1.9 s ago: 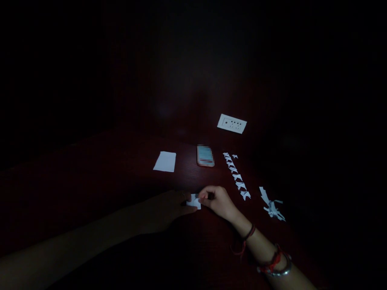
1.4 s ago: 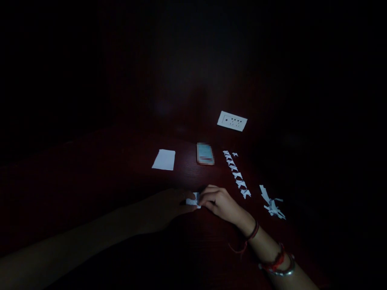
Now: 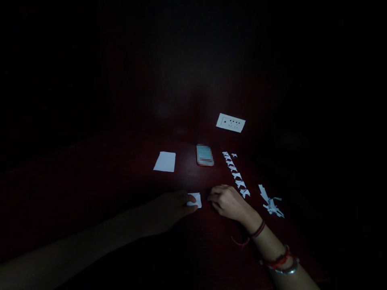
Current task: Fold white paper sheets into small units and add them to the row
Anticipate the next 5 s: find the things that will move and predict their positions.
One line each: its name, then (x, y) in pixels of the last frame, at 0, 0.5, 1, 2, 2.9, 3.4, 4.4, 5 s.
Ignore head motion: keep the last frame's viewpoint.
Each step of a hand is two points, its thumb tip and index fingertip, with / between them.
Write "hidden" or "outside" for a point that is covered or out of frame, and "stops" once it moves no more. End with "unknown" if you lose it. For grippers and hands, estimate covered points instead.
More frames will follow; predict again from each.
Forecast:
left hand: (183, 213)/(201, 209) (191, 210)/(203, 207) (190, 213)/(204, 209) (182, 213)/(200, 209) (177, 213)/(202, 208) (180, 215)/(200, 201) (180, 210)/(200, 206) (183, 211)/(199, 204)
right hand: (211, 202)/(206, 203) (205, 206)/(197, 200) (206, 205)/(200, 207) (203, 200)/(204, 203) (213, 205)/(205, 206) (205, 206)/(202, 203) (204, 203)/(199, 200) (204, 209)/(201, 207)

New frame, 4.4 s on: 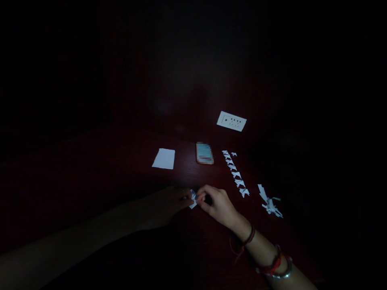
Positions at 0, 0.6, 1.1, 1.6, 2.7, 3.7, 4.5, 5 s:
left hand: (177, 207)/(198, 204) (180, 209)/(196, 202) (187, 206)/(199, 201) (185, 206)/(197, 202) (181, 205)/(196, 202) (184, 204)/(191, 204) (186, 209)/(194, 204) (188, 209)/(192, 204)

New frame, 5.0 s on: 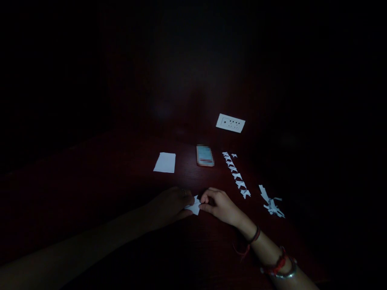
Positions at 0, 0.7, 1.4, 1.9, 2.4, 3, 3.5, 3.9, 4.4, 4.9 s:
left hand: (191, 212)/(194, 207) (191, 211)/(191, 209) (190, 211)/(195, 213) (190, 209)/(195, 211) (188, 210)/(197, 210) (189, 209)/(198, 210) (189, 210)/(196, 210) (187, 212)/(197, 210) (186, 218)/(197, 213) (186, 220)/(198, 209)
right hand: (200, 208)/(201, 203) (202, 205)/(201, 203) (202, 207)/(199, 209) (201, 208)/(198, 208) (203, 216)/(195, 216) (204, 213)/(195, 212) (209, 209)/(205, 213) (206, 214)/(199, 211) (203, 219)/(195, 213) (203, 219)/(199, 212)

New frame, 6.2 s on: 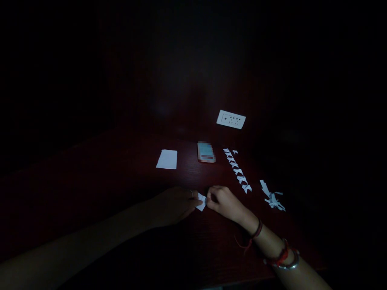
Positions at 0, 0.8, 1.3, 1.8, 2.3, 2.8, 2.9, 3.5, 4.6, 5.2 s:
left hand: (195, 208)/(203, 206) (187, 208)/(205, 205) (188, 208)/(204, 206) (187, 207)/(203, 204) (187, 208)/(203, 205) (188, 207)/(203, 205) (187, 207)/(203, 205) (189, 207)/(204, 203) (187, 206)/(205, 205) (185, 205)/(203, 206)
right hand: (208, 201)/(209, 203) (213, 210)/(204, 210) (212, 210)/(209, 213) (211, 203)/(208, 202) (209, 205)/(207, 201) (211, 200)/(208, 202) (211, 201)/(208, 204) (212, 205)/(209, 207) (213, 206)/(203, 206) (216, 202)/(207, 200)

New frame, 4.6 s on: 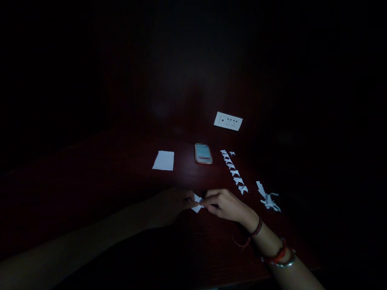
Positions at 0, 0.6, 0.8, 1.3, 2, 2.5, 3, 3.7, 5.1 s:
right hand: (209, 207)/(199, 207) (211, 203)/(203, 201) (207, 207)/(200, 204) (205, 201)/(203, 204) (205, 201)/(204, 203) (205, 201)/(204, 201) (204, 200)/(204, 201) (207, 205)/(197, 205) (210, 205)/(202, 205)

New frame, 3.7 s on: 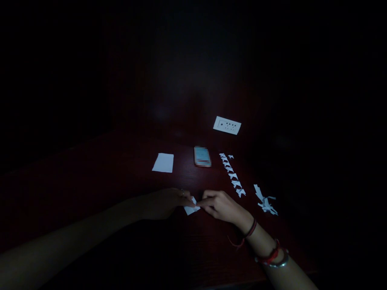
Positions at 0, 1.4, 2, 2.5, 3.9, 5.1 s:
small folded white paper: (192, 206) (191, 207) (192, 205) (193, 203) (197, 199) (197, 199)
left hand: (178, 205)/(200, 208) (177, 205)/(196, 206) (184, 208)/(193, 199) (188, 203)/(195, 201) (187, 208)/(198, 203) (184, 211)/(198, 206)
right hand: (205, 207)/(195, 207) (208, 207)/(200, 207) (206, 207)/(199, 201) (201, 214)/(194, 203) (203, 208)/(199, 205) (204, 203)/(200, 204)

